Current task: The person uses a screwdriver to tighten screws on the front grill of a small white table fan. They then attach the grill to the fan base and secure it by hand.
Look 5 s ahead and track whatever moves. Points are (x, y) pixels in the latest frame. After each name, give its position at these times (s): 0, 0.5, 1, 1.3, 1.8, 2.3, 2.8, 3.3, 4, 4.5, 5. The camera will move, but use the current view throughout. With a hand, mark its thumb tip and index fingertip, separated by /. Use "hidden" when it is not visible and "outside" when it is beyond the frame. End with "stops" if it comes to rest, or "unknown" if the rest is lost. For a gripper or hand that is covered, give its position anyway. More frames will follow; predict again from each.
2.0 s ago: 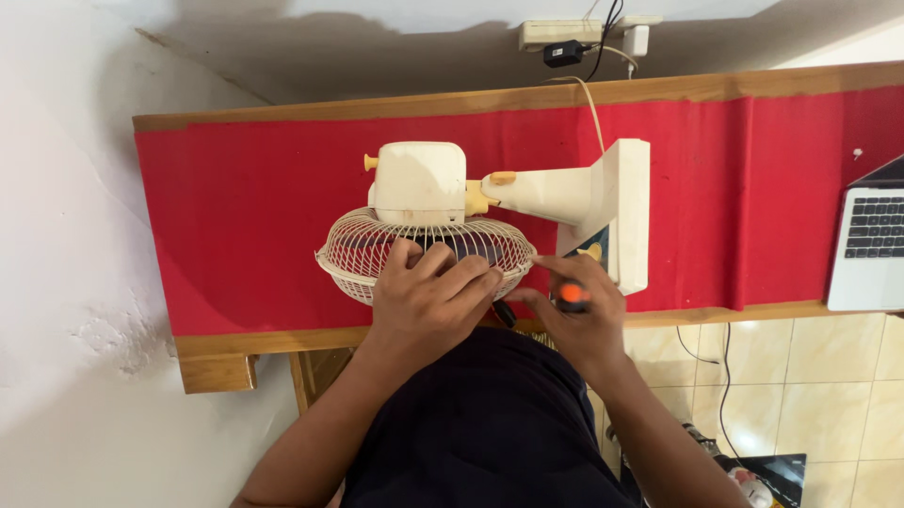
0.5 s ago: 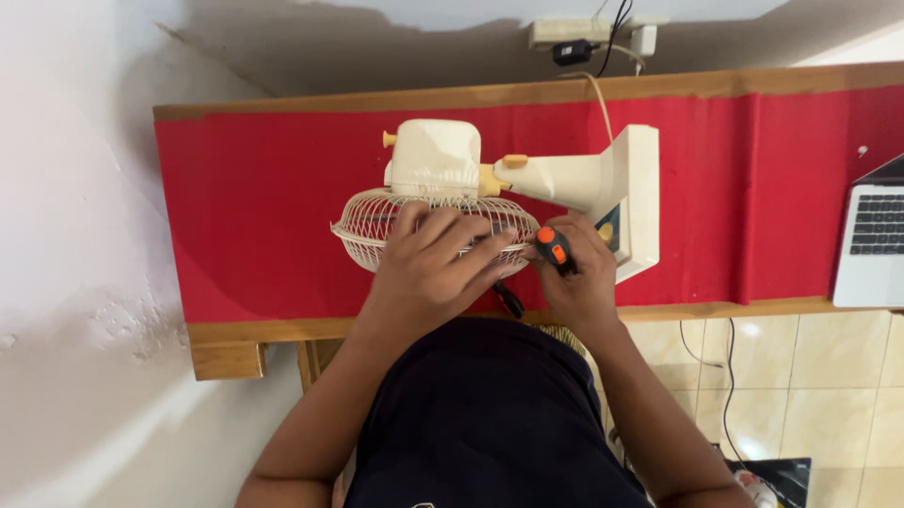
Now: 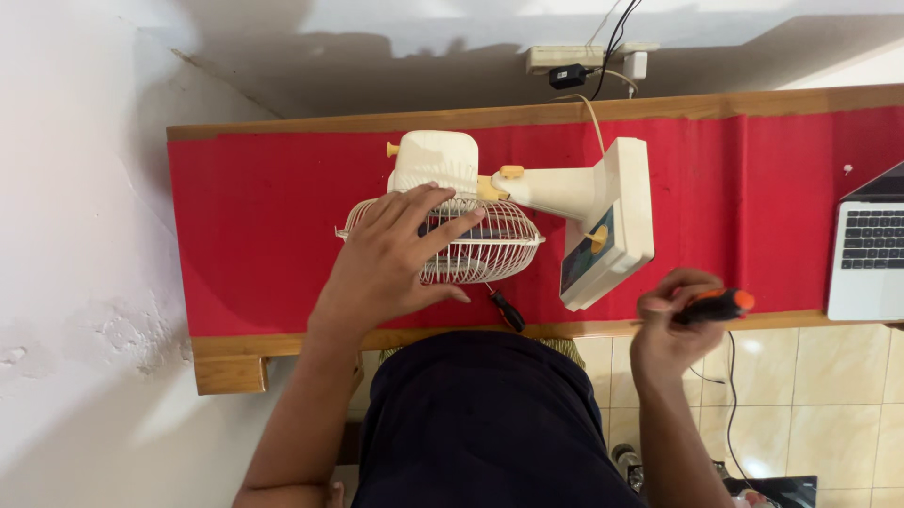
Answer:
small white table fan: (487, 206) (501, 207) (512, 225) (519, 241) (536, 230) (542, 256) (529, 247) (515, 245) (525, 244) (522, 238) (522, 236)
black and orange screwdriver: (699, 309) (675, 259) (660, 79) (586, 101) (624, 54) (608, 51) (603, 56) (707, 230) (565, 302) (527, 263) (528, 262)
left hand: (467, 299)/(479, 213) (462, 258)/(453, 172) (404, 159)/(407, 131) (421, 240)/(390, 177) (482, 278)/(473, 262) (477, 329)/(459, 247) (466, 302)/(460, 209) (448, 267)/(460, 161) (491, 261)/(502, 176) stops
right hand: (634, 285)/(668, 281) (603, 236)/(661, 229) (596, 169)/(706, 94) (566, 196)/(646, 91) (618, 178)/(691, 91) (609, 139)/(652, 98) (579, 122)/(631, 108) (679, 238)/(711, 208) (551, 320)/(555, 279) (521, 298)/(526, 246) (524, 298)/(528, 245)

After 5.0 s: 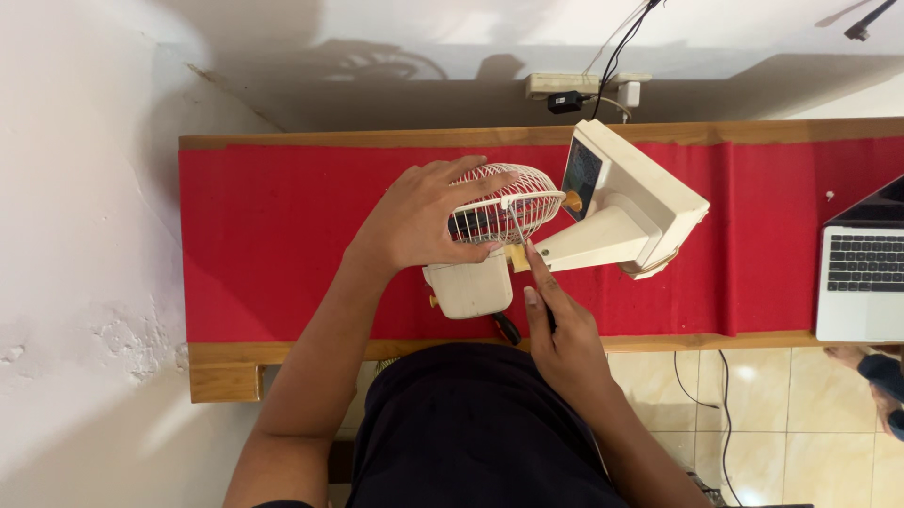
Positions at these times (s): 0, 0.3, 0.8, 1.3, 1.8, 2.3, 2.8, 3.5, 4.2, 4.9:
small white table fan: (524, 236) (525, 233) (527, 233) (523, 238) (514, 241) (505, 279) (489, 260) (490, 274) (477, 247) (450, 225)
black and orange screwdriver: (530, 260) (529, 257) (525, 262) (593, 232) (529, 188) (508, 213) (445, 196) (545, 235) (543, 225) (499, 298)
left hand: (492, 254)/(508, 175) (491, 252)/(510, 176) (489, 251)/(509, 180) (493, 258)/(513, 189) (492, 261)/(510, 191) (469, 288)/(488, 227) (477, 283)/(485, 215) (444, 315)/(410, 254) (357, 233)/(347, 202) (394, 63)/(397, 38)
right hand: (525, 295)/(530, 243) (522, 294)/(528, 244) (519, 294)/(523, 248) (543, 245)/(573, 244) (518, 225)/(539, 202) (488, 249)/(478, 218) (500, 237)/(501, 210) (535, 215)/(542, 228) (535, 229)/(559, 221) (505, 235)/(497, 228)

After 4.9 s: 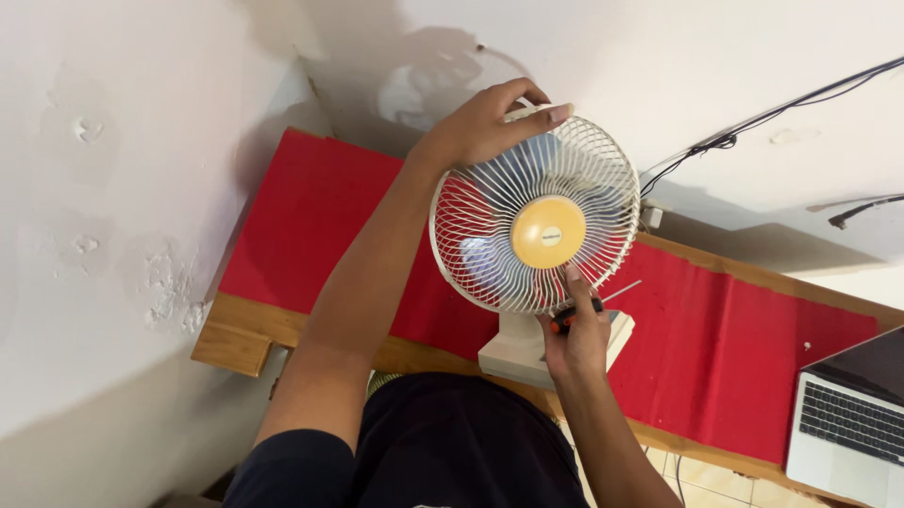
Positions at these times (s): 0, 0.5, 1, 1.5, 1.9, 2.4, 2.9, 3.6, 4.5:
small white table fan: (534, 251) (553, 235) (558, 246) (554, 241) (557, 251) (582, 237) (547, 246) (527, 265) (555, 287)
black and orange screwdriver: (593, 306) (598, 298) (723, 313) (629, 319) (623, 330) stops
left hand: (554, 116)/(542, 103) (502, 209)/(478, 164) (500, 208)/(485, 157) (487, 208)/(471, 155) (497, 221)/(485, 155) (503, 195)/(532, 118) (473, 214)/(492, 156) (456, 253)/(462, 193) (550, 202)/(557, 77)
right hand: (577, 273)/(565, 268) (583, 258)/(577, 260) (716, 314)/(689, 310) (618, 314)/(632, 311) (578, 319)/(560, 324) (561, 271)/(560, 257) (536, 252)/(543, 237) (523, 276)/(531, 258) (625, 215)/(710, 143)

